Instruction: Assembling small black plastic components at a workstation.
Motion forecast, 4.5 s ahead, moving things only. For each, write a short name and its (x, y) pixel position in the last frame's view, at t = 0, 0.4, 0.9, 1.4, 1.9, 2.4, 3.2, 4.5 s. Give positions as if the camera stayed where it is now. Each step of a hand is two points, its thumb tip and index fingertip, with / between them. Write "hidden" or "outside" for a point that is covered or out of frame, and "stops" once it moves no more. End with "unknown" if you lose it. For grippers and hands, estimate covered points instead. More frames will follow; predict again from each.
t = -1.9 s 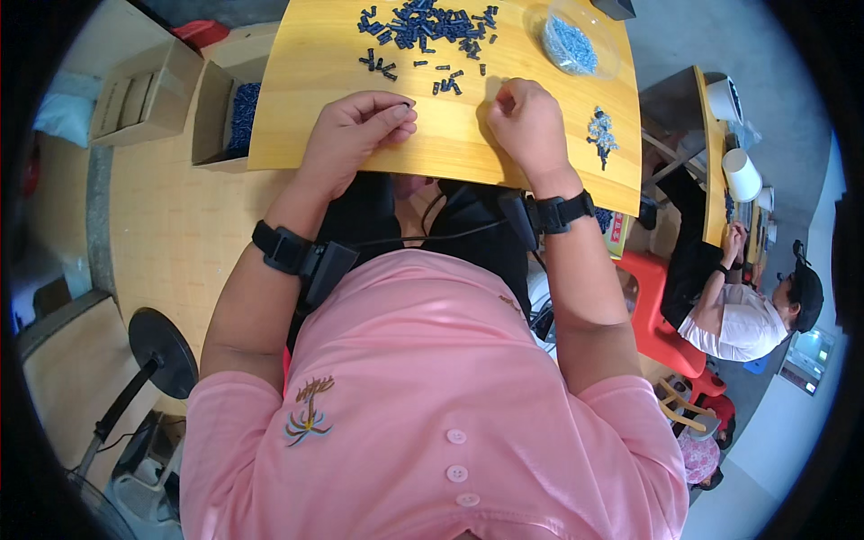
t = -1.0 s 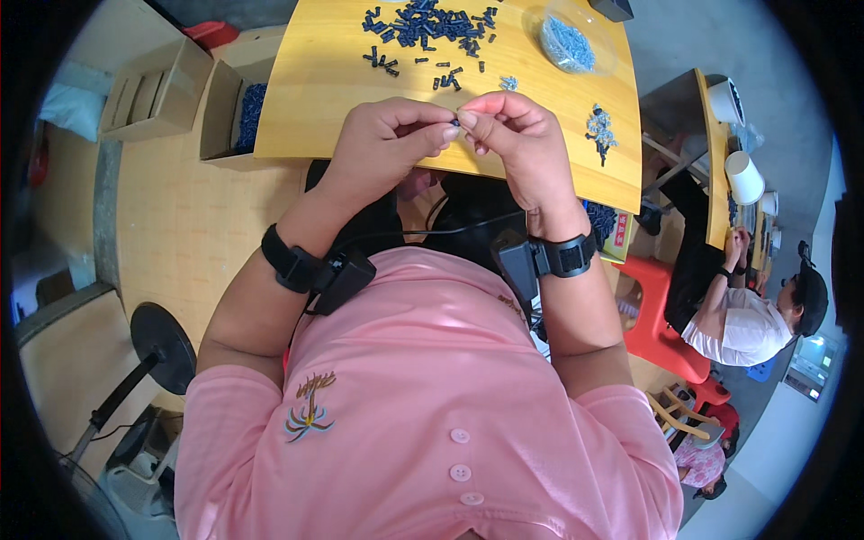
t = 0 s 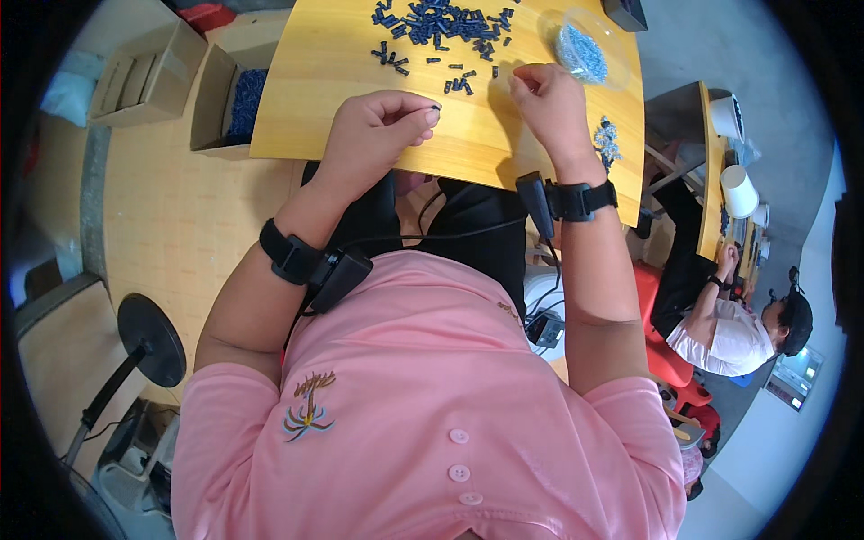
small black plastic housing: (439, 116) (429, 108) (429, 107) (464, 123) (476, 132) (476, 131) (478, 147) (478, 135)
small black plastic insert: hidden hidden (504, 74) (483, 117) (482, 132) (479, 128) (483, 134) hidden
right hand: (515, 79)/(519, 75) (497, 68)/(502, 69) (499, 78)/(503, 74) (492, 114)/(490, 99) (490, 135)/(490, 118) (488, 136)/(487, 116) (467, 161)/(486, 125) (488, 146)/(489, 132)

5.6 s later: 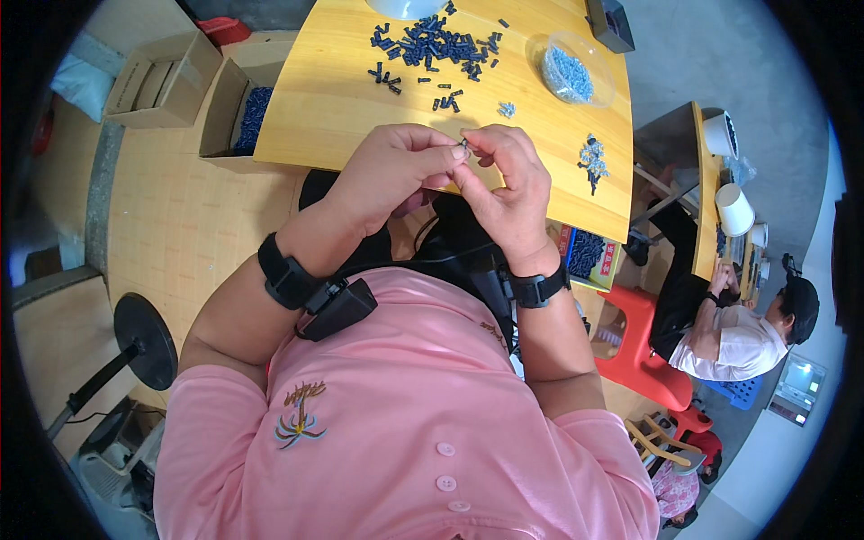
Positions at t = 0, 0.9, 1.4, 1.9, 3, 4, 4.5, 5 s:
small black plastic housing: (463, 143) (449, 166) (442, 174) hidden hidden hidden (402, 182) (407, 177)
left hand: (457, 150)/(462, 157) (437, 172)/(434, 176) (430, 181)/(423, 188) (426, 188)/(416, 199) (413, 182)/(405, 188) (379, 194)/(384, 203) (395, 185)/(407, 192) (404, 180)/(416, 184)
right hand: (460, 167)/(473, 141) (444, 185)/(464, 174) (434, 195)/(456, 186) (423, 208)/(443, 195) (419, 198)/(441, 192) (407, 207)/(418, 184) (404, 207)/(417, 201) (408, 198)/(426, 193)

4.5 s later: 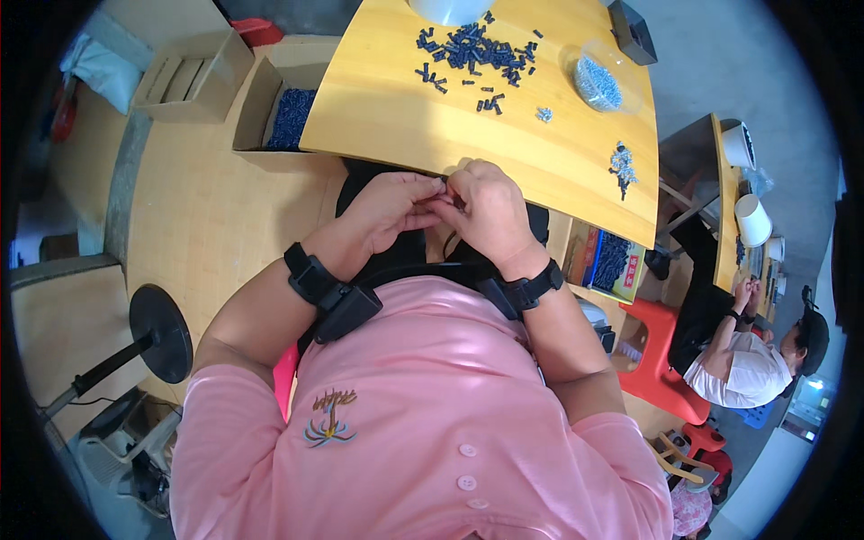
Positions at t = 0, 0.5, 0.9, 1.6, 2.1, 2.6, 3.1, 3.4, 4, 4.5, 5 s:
left hand: (437, 181)/(447, 189) (446, 177)/(456, 181) (445, 181)/(457, 186) (446, 185)/(453, 182) (420, 188)/(425, 196) (250, 102)/(257, 104) (270, 136)/(277, 132) (324, 60)/(331, 52) (430, 89)/(437, 85) stops
right hand: (446, 202)/(459, 197) (449, 194)/(467, 190) (451, 193)/(468, 191) (449, 193)/(462, 191) (455, 198)/(470, 192) (455, 190)/(468, 191) (456, 190)/(466, 190) (447, 196)/(460, 192) (518, 118)/(528, 117) (516, 57)/(519, 56) (507, 62)/(508, 56)

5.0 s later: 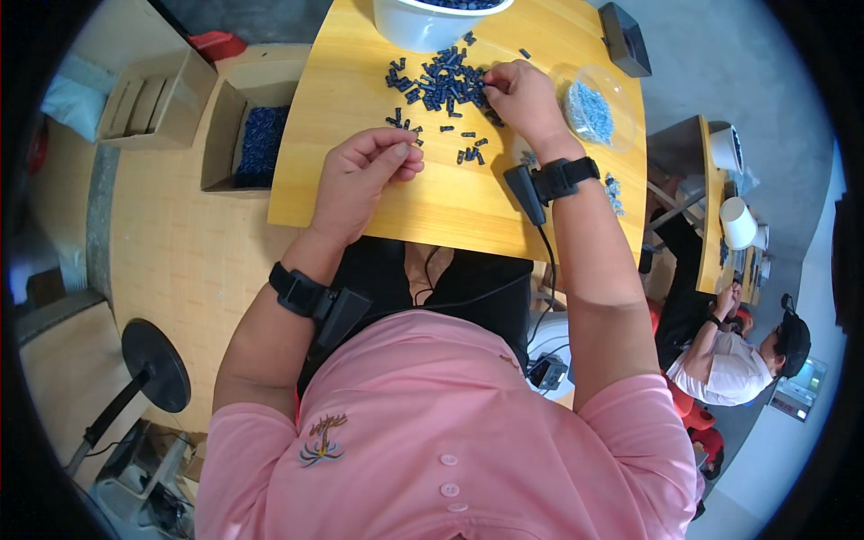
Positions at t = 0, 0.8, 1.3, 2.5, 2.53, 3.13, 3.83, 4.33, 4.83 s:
small black plastic housing: hidden (465, 174) (472, 202) (481, 218) (481, 219) (484, 212) (480, 215) (455, 182) (442, 172)
left hand: (401, 146)/(411, 136) (441, 172)/(448, 163) (465, 197)/(468, 189) (480, 205)/(477, 209) (478, 205)/(476, 210) (474, 223)/(479, 218) (472, 222)/(474, 220) (452, 188)/(450, 184) (437, 180)/(440, 175)
right hand: (489, 90)/(490, 82) (464, 182)/(470, 169) (477, 214)/(480, 196) (486, 229)/(491, 212) (486, 229)/(491, 212) (492, 224)/(497, 213) (481, 235)/(492, 219) (506, 206)/(513, 192) (528, 160)/(531, 160)

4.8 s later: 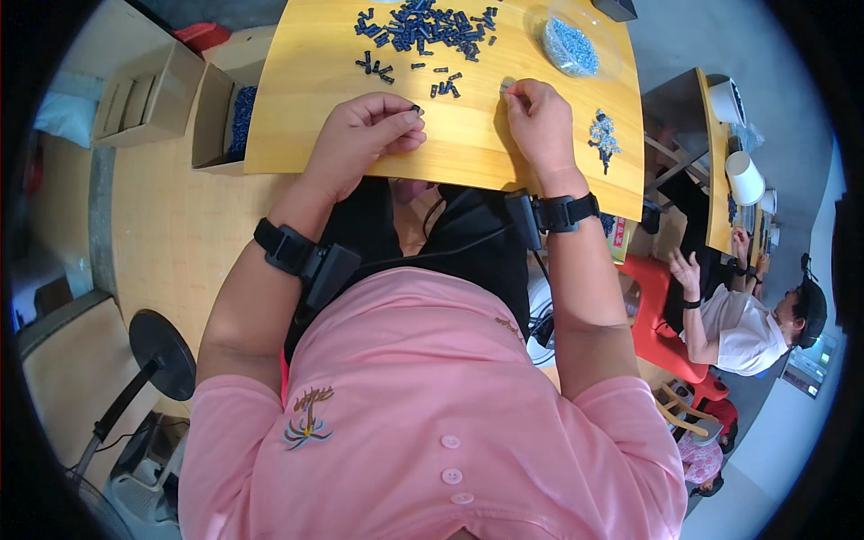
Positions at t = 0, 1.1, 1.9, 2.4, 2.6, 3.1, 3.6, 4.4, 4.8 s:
small black plastic housing: (416, 108) (415, 110) (426, 116) (453, 136) (455, 139) (456, 137) (444, 130) (425, 119) (424, 119)
left hand: (411, 114)/(415, 112) (409, 116)/(414, 111) (421, 125)/(422, 119) (450, 145)/(452, 140) (452, 148)/(453, 143) (450, 152)/(451, 141) (446, 151)/(448, 143) (421, 125)/(425, 125) (418, 123)/(421, 125)
right hand: (510, 96)/(513, 97) (507, 102)/(503, 99) (484, 118)/(479, 111) (464, 128)/(462, 124) (465, 131)/(462, 127) (465, 134)/(463, 132) (460, 165)/(456, 142) (467, 110)/(473, 99) (461, 97)/(473, 96)

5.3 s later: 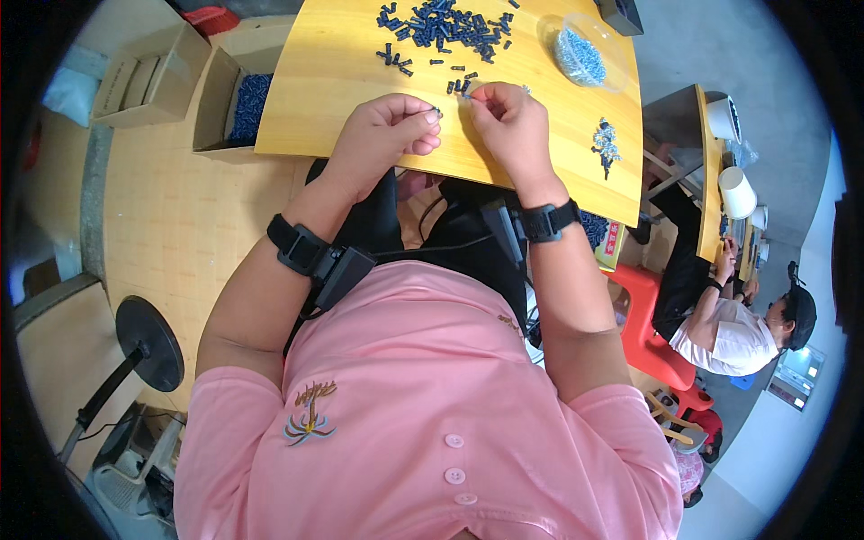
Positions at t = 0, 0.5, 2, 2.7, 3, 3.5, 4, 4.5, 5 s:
small black plastic housing: (437, 113) (456, 113) (481, 136) (492, 145) (490, 144) (484, 131) (486, 132) (480, 139) (477, 143)
small black plastic insert: (467, 97) (467, 130) (490, 137) (501, 143) (497, 140) hidden hidden hidden hidden
left hand: (433, 115)/(435, 118) (452, 119)/(452, 117) (473, 141)/(475, 136) (479, 143)/(487, 148) (480, 142)/(486, 150) (478, 137)/(484, 146) (478, 128)/(489, 137) (471, 137)/(485, 146) (464, 147)/(473, 157)
right hand: (476, 104)/(481, 103) (474, 135)/(476, 125) (496, 139)/(498, 130) (505, 147)/(502, 127) (501, 147)/(498, 127) (495, 142)/(490, 123) (471, 162)/(489, 116) (469, 163)/(483, 127) (467, 167)/(482, 132)

